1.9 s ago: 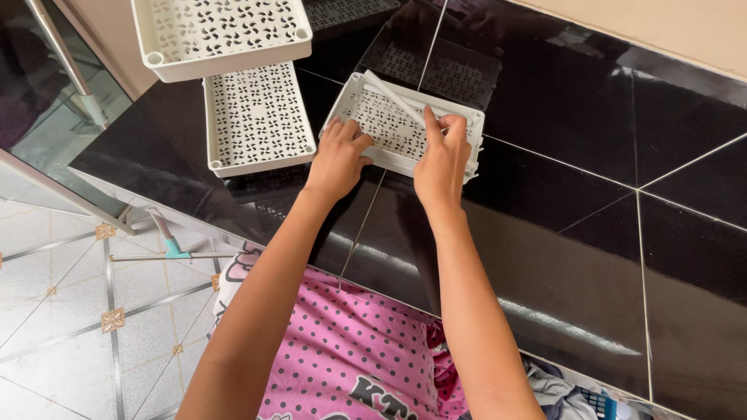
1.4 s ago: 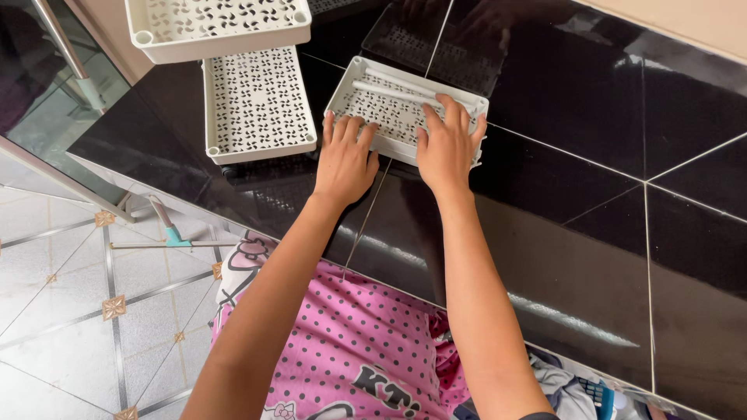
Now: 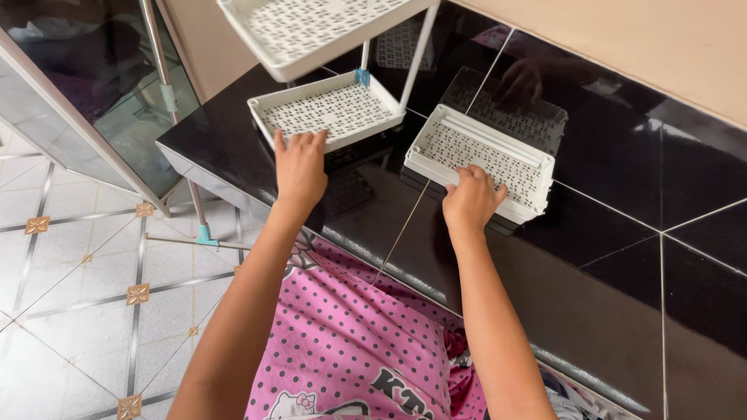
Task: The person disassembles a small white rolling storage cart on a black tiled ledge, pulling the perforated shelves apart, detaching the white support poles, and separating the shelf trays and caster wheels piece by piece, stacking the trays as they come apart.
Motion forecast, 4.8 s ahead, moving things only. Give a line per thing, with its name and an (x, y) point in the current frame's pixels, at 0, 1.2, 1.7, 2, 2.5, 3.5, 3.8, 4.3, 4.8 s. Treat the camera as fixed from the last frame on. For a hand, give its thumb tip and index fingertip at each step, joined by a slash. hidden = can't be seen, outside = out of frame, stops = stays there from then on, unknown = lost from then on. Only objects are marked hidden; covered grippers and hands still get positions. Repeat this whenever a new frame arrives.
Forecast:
white perforated tray with blue tie: (327, 114) (338, 109) (336, 109) (340, 107) (340, 109) (348, 116) (341, 123) (342, 108) (342, 108)
white perforated tray: (321, 18) (338, 25) (309, 83) stops
white support pole: (419, 55) (412, 88) (411, 89) (410, 92) (409, 91) (410, 84) (380, 101) (420, 120) (393, 118)
white support pole: (365, 55) hidden hidden (399, 44) stops
left hand: (315, 165)/(326, 131) (393, 158)/(379, 147) (392, 157)/(384, 151) (390, 159)/(381, 152) (388, 160)/(382, 153) (377, 151)/(375, 126) (379, 153)/(378, 125) (407, 176)/(427, 154) (395, 156)/(402, 151)
right hand: (450, 188)/(459, 171) (404, 170)/(413, 138) (390, 145)/(398, 135) (385, 146)/(397, 142) (387, 142)/(394, 136) (395, 143)/(402, 135) (408, 144)/(411, 132) (464, 150)/(460, 142) (425, 158)/(426, 150)

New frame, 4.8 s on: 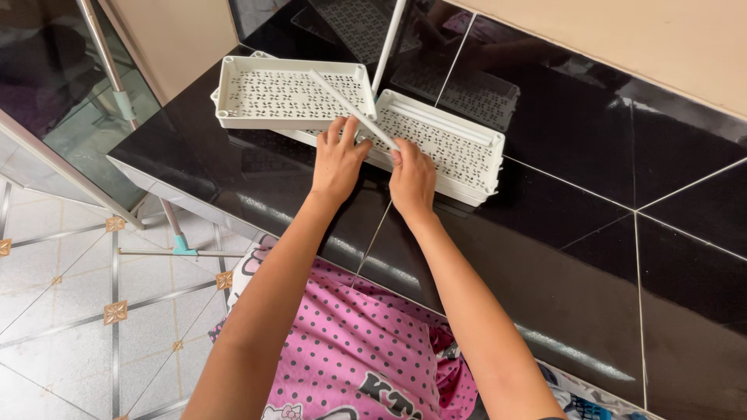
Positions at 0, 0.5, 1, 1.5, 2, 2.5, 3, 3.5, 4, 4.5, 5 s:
white perforated tray with blue tie: (298, 114) (298, 114) (298, 114) (298, 114) (270, 93) (251, 95) (236, 93) (230, 83) (227, 79) (248, 75) (252, 78)
white perforated tray: (295, 93) (295, 93) (295, 93) (295, 93) (295, 93) (295, 93) (256, 77) (246, 78) (253, 69) (245, 71) (231, 73)
white support pole: (354, 111) (327, 104) (409, 110) (424, 119) stops
left hand: (363, 151)/(370, 144) (331, 142)/(340, 120) (368, 138)/(377, 112) (364, 141)/(374, 121) (314, 143)/(305, 122) (319, 140)/(305, 133) (315, 140)/(304, 129) (307, 135)/(300, 122) (290, 131)/(289, 125) (327, 137)/(328, 123) (344, 139)/(329, 107)
right hand: (394, 150)/(396, 142) (375, 134)/(376, 126) (449, 134)/(448, 125) (377, 147)/(383, 137) (373, 158)/(374, 146) (362, 152)/(367, 132) (334, 127)/(327, 99) (309, 123)/(314, 110) (300, 118)/(303, 109) (341, 129)/(335, 108) (351, 146)/(344, 116)

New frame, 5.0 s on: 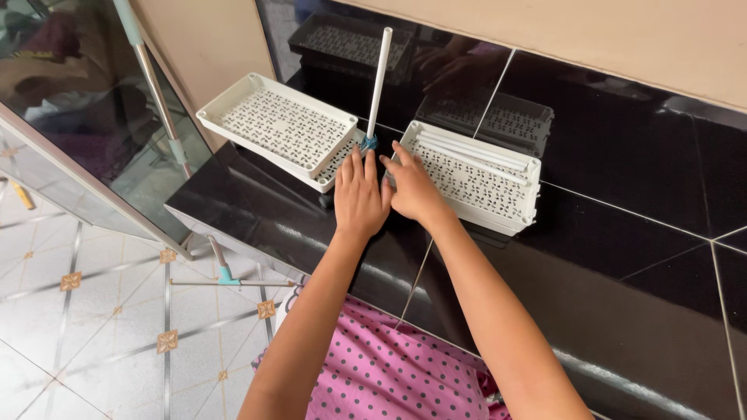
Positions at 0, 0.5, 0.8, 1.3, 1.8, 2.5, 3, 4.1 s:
white perforated tray with blue tie: (298, 142) (293, 145) (291, 140) (290, 142) (294, 144) (293, 141) (292, 144) (295, 123)
white support pole: (379, 82) (376, 91) (371, 93) (379, 109) (390, 123) (418, 152) (384, 202) (404, 137)
left hand: (384, 180)/(368, 150) (376, 180)/(358, 149) (378, 183)/(356, 148) (376, 185)/(355, 151) (376, 186)/(358, 150) (382, 179)/(361, 147) (348, 177)/(344, 168) (365, 180)/(364, 156)
right hand: (390, 186)/(382, 156) (369, 142)/(375, 133) (360, 144)/(369, 145) (359, 145)/(366, 149) (371, 146)/(370, 143) (449, 178)/(457, 175) (428, 201)/(430, 197) (441, 161)/(444, 165)

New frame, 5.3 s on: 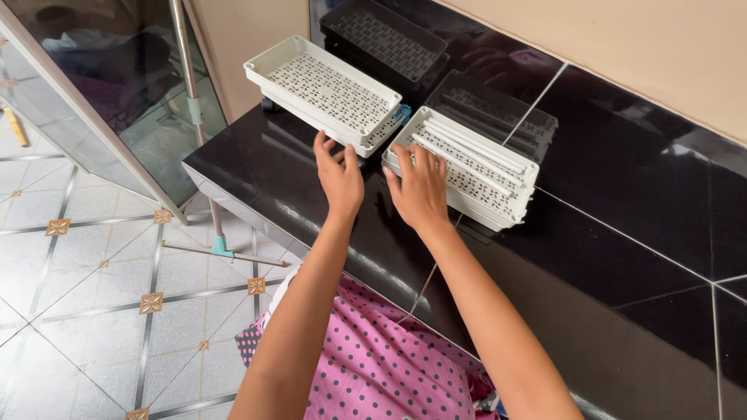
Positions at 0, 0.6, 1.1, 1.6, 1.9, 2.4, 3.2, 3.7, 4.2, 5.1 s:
white perforated tray with blue tie: (330, 111) (327, 107) (331, 100) (331, 100) (331, 100) (318, 96) (311, 98) (305, 95) (324, 87) (406, 90)
white perforated tray: (323, 90) (354, 84) (440, 111) (441, 108) (435, 112) (446, 120) (433, 134) (443, 137) (454, 142) (472, 157)
left hand: (349, 145)/(321, 127) (351, 150)/(337, 130) (407, 180)/(407, 160) (424, 183)/(423, 170) (408, 175)/(404, 167) (367, 115)/(341, 86) (353, 144)/(350, 104) (339, 148)/(342, 116) (372, 143)/(376, 124) (434, 174)/(444, 151)
right hand: (388, 169)/(397, 144) (380, 147)/(391, 137) (478, 183)/(488, 172) (475, 181)/(486, 171) (472, 183)/(482, 172) (480, 184)/(488, 173) (422, 178)/(432, 160) (427, 171)/(424, 172) (430, 174)/(430, 167) (456, 133)/(453, 128)

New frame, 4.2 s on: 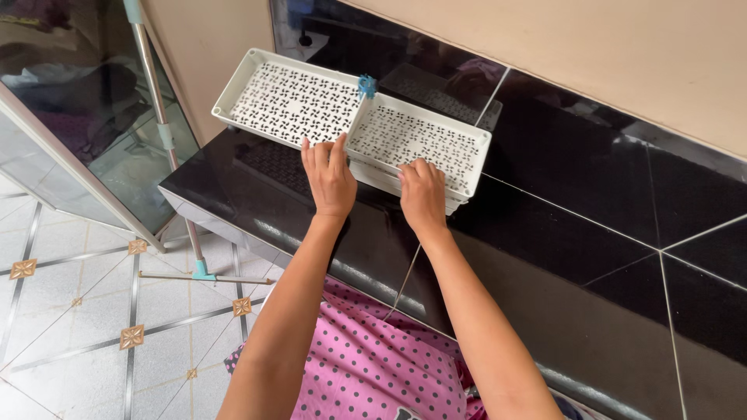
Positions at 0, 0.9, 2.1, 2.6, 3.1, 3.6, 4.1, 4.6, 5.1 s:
white perforated tray with blue tie: (292, 103) (368, 100) (333, 142) (335, 147) (338, 147) (334, 147) (323, 141) (330, 142) (323, 138)
white perforated tray: (418, 145) (435, 156) stops
black caster wheel: hidden hidden (404, 169) (401, 180) (402, 181) (395, 178) (419, 158) (426, 157) (426, 157)
black caster wheel: hidden hidden hidden hidden (283, 190) (279, 189) (270, 184) (275, 184) (268, 186)
left hand: (341, 151)/(343, 133) (401, 175)/(408, 152) (383, 165)/(386, 148) (380, 174)/(385, 155) (382, 173)/(393, 154) (379, 171)/(384, 151) (369, 169)/(374, 155) (378, 172)/(379, 159) (327, 171)/(321, 151)
right hand: (399, 175)/(398, 169) (418, 135)/(415, 132) (394, 171)/(408, 162) (399, 176)/(397, 169) (400, 178)/(399, 171) (391, 174)/(394, 178) (415, 160)/(415, 141) (387, 161)/(374, 167) (410, 168)/(410, 164)

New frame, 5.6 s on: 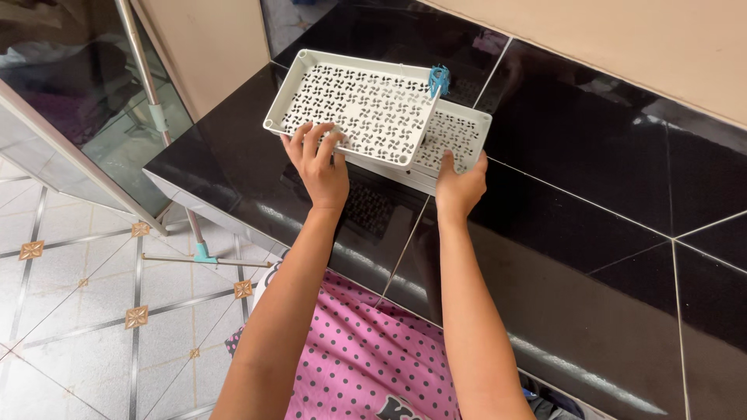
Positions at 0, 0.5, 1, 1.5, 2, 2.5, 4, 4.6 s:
white perforated tray with blue tie: (354, 107) (344, 108) (348, 107) (388, 103) (380, 10) (311, 71) (295, 72) (298, 59)
white perforated tray: (438, 138) (312, 89) (355, 102) stops
stack of white perforated trays: (409, 178) (358, 158) (360, 157) stops
black caster wheel: (263, 167) (274, 167) (285, 168) (337, 164) (385, 160) (379, 158) (399, 159) (371, 136)
left hand: (338, 148)/(341, 140) (332, 146)/(334, 135) (350, 146)/(357, 143) (349, 149)/(357, 133) (368, 113)/(357, 106) (361, 138)/(344, 125) (337, 151)/(324, 145) (340, 150)/(320, 142)
right hand: (448, 148)/(477, 146) (394, 143)/(401, 126) (384, 156)/(393, 144) (444, 136)/(421, 140) (378, 158)/(395, 126) (382, 168)/(378, 156) (387, 157)/(393, 149) (371, 143)/(376, 127)

